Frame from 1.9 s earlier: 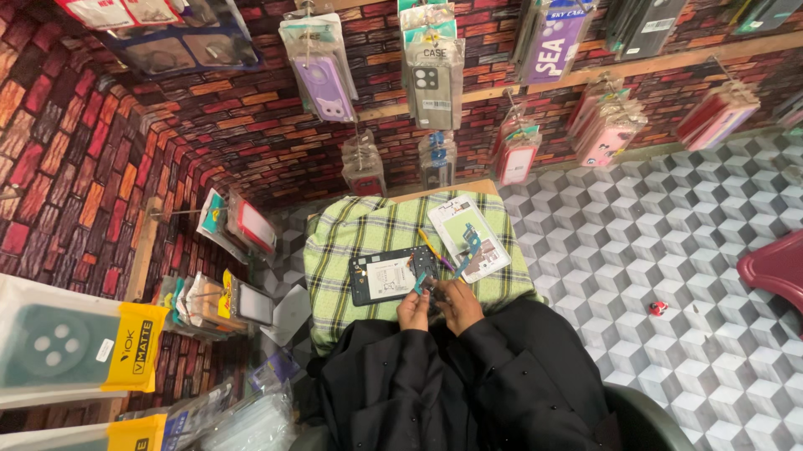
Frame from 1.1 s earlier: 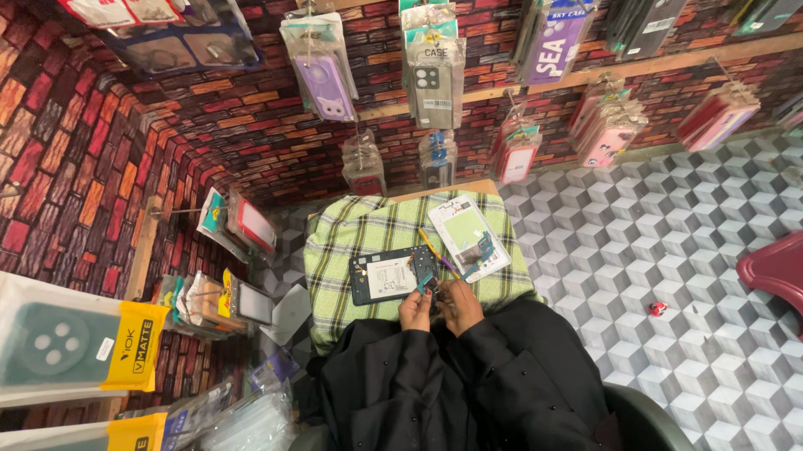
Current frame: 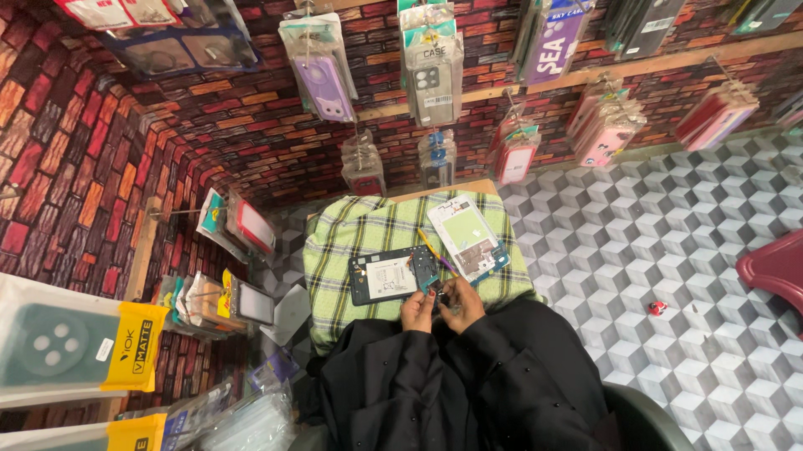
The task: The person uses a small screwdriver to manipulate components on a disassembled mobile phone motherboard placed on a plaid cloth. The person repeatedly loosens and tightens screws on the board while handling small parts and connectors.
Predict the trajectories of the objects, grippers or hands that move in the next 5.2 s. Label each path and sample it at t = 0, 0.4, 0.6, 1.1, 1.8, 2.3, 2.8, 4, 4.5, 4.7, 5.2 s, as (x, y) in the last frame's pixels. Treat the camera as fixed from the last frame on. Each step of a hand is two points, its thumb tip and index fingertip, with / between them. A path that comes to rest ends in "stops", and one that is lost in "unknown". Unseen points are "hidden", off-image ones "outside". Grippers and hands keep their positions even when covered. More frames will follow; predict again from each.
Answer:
blue phone circuit board: (469, 281) (461, 276) (458, 270) (453, 266) (454, 267) (454, 267) (460, 266) (462, 271) (462, 272) (468, 280) (470, 284)
left hand: (433, 289)/(437, 296) (426, 289)/(432, 287) (426, 289)/(430, 283) (437, 294)/(440, 287) (445, 300)/(446, 288) (442, 297)/(446, 289) (424, 289)/(431, 282) (424, 292)/(431, 285) (417, 286)/(422, 282) (415, 289)/(421, 281) (436, 295)/(431, 286)

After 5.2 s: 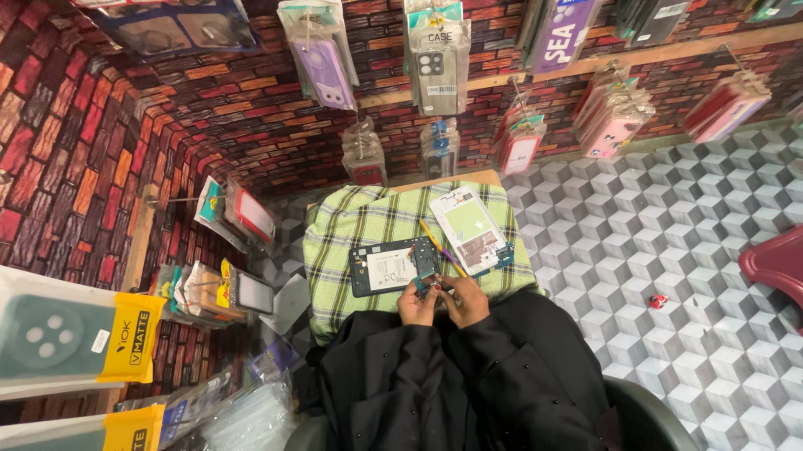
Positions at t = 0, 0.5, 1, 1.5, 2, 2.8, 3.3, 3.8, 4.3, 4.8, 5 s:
blue phone circuit board: (472, 276) (473, 275) (437, 291) (432, 298) (425, 282) (404, 288) (409, 286) (395, 281) (383, 275) (376, 266) (376, 266)
yellow and purple toothbrush: (445, 253) (445, 253) (445, 253) (445, 253) (445, 253) (446, 257) (447, 256) (453, 259) (468, 280) (459, 298) (461, 297)
left hand: (437, 286)/(432, 277) (436, 287)/(430, 280) (401, 278)/(402, 273) (395, 279)/(396, 270) (411, 276)/(406, 264) (396, 281)/(390, 267) (415, 291)/(394, 275) (401, 286)/(375, 270) (413, 285)/(370, 265) (426, 295)/(386, 267) (428, 294)/(389, 269)
right hand: (441, 293)/(442, 277) (437, 295)/(438, 279) (480, 268)/(494, 247) (477, 278)/(474, 270) (472, 278)/(472, 269) (466, 290)/(456, 265) (469, 299)/(447, 281) (465, 297)/(454, 276) (485, 292)/(484, 283) (476, 309)/(471, 298) (478, 307)/(474, 296)

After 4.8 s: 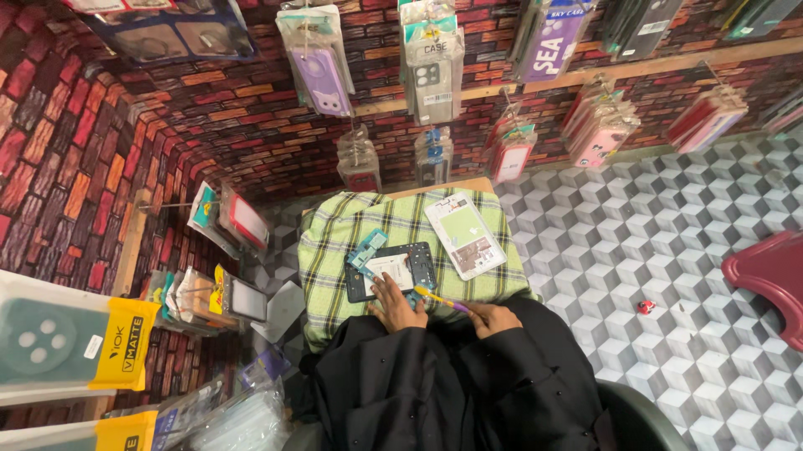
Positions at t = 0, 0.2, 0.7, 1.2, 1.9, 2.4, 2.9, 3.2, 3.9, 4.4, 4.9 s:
blue phone circuit board: (373, 273) (372, 273) (374, 275) (371, 273) (385, 283) (385, 284) (383, 285) (385, 285) stops
yellow and purple toothbrush: (455, 304) (458, 303) (457, 300) (454, 300) (429, 291) (421, 296) (416, 297) (406, 300) (413, 297) (437, 319) (433, 320)
left hand: (423, 302)/(383, 274) (424, 301)/(386, 276) (426, 298)/(389, 277) (424, 298)/(389, 277) (408, 299)/(356, 263) (412, 304)/(368, 270) (403, 304)/(363, 272) (402, 301)/(363, 271) (409, 298)/(367, 271) (383, 271)/(356, 261) (368, 269)/(347, 259)
right hand: (472, 316)/(467, 305) (474, 314)/(470, 302) (469, 310)/(466, 299) (466, 315)/(462, 301) (449, 313)/(443, 294) (436, 313)/(431, 298) (431, 310)/(424, 296) (423, 318)/(415, 300) (429, 318)/(424, 299) (451, 343)/(447, 321) (450, 341)/(448, 324)

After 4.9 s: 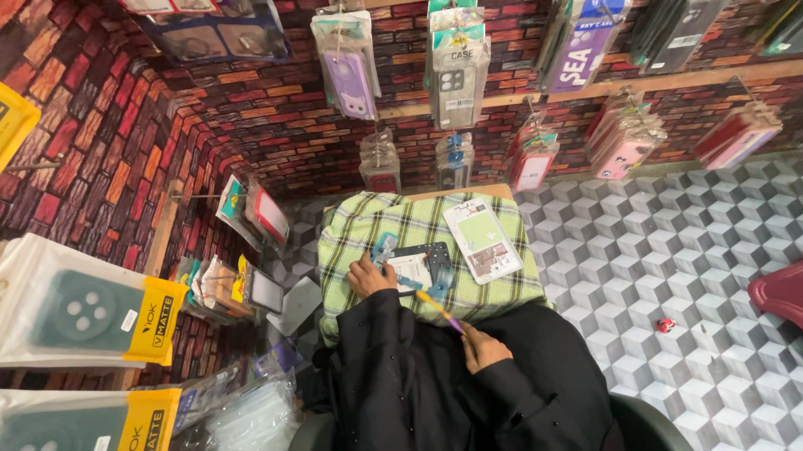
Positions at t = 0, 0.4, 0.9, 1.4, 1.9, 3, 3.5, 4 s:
blue phone circuit board: (408, 282) (405, 278) (408, 263) (413, 265) (410, 265) (415, 280) stops
yellow and purple toothbrush: (448, 317) (463, 298) (473, 291) (475, 288) (475, 286) (452, 299) (449, 299) (440, 311)
left hand: (386, 263)/(366, 253) (383, 274)/(369, 268) (382, 286)/(392, 274) (393, 284)/(387, 266) (388, 284)/(388, 269) (403, 291)/(389, 273) stops
right hand: (464, 339)/(462, 321) (476, 323)/(473, 310) (483, 322)/(482, 301) (483, 319)/(484, 292) (483, 317)/(485, 293) (472, 333)/(461, 303) (469, 332)/(457, 303) (463, 338)/(448, 313)

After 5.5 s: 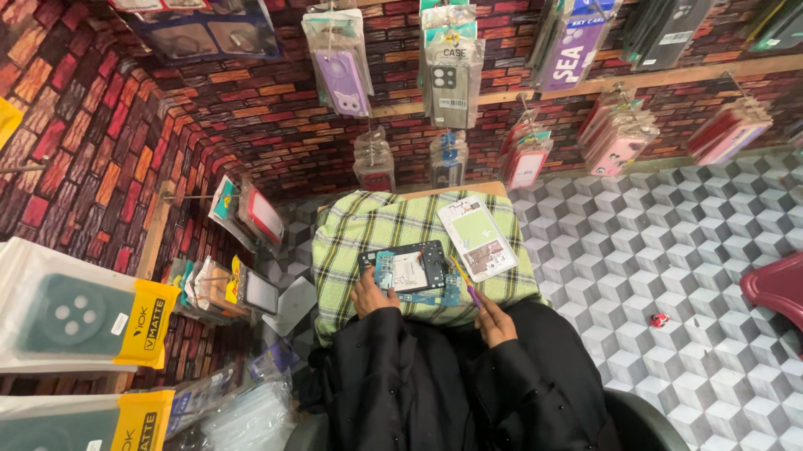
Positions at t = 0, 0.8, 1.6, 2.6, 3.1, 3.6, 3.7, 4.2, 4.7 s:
blue phone circuit board: (415, 298) (409, 291) (410, 287) (408, 287) (410, 288) (402, 278) stops
yellow and purple toothbrush: (470, 289) (458, 287) (477, 278) (471, 284) (470, 293) (473, 286) (471, 286) (459, 274) (461, 279)
left hand: (390, 290)/(371, 268) (385, 279)/(364, 271) (390, 275)/(374, 268) (385, 276)/(368, 268) stops
right hand: (481, 310)/(477, 293) (475, 322)/(466, 292) (487, 322)/(485, 288) (483, 321)/(478, 290) (483, 321)/(479, 299) (485, 317)/(482, 290) (480, 315)/(478, 290) (465, 301)/(465, 278) (470, 303)/(469, 281)

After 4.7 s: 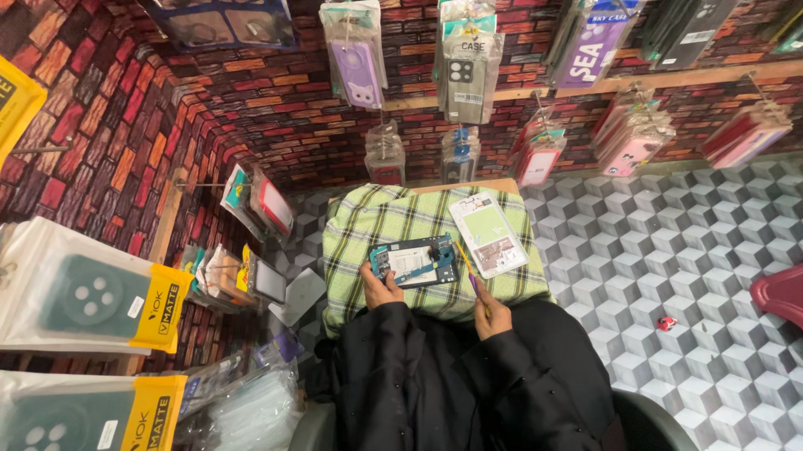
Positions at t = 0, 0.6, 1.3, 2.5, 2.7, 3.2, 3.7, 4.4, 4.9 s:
yellow and purple toothbrush: (470, 276) (481, 276) (465, 268) (454, 273) (455, 275) (460, 272) (453, 283) (459, 269) (459, 266)
right hand: (479, 300)/(479, 278) (489, 303)/(488, 282) (474, 303)/(472, 275) (465, 302)/(461, 278) (467, 302)/(460, 277) (471, 300)/(467, 278) (467, 303)/(462, 285) (471, 295)/(467, 274) (472, 296)/(467, 270)

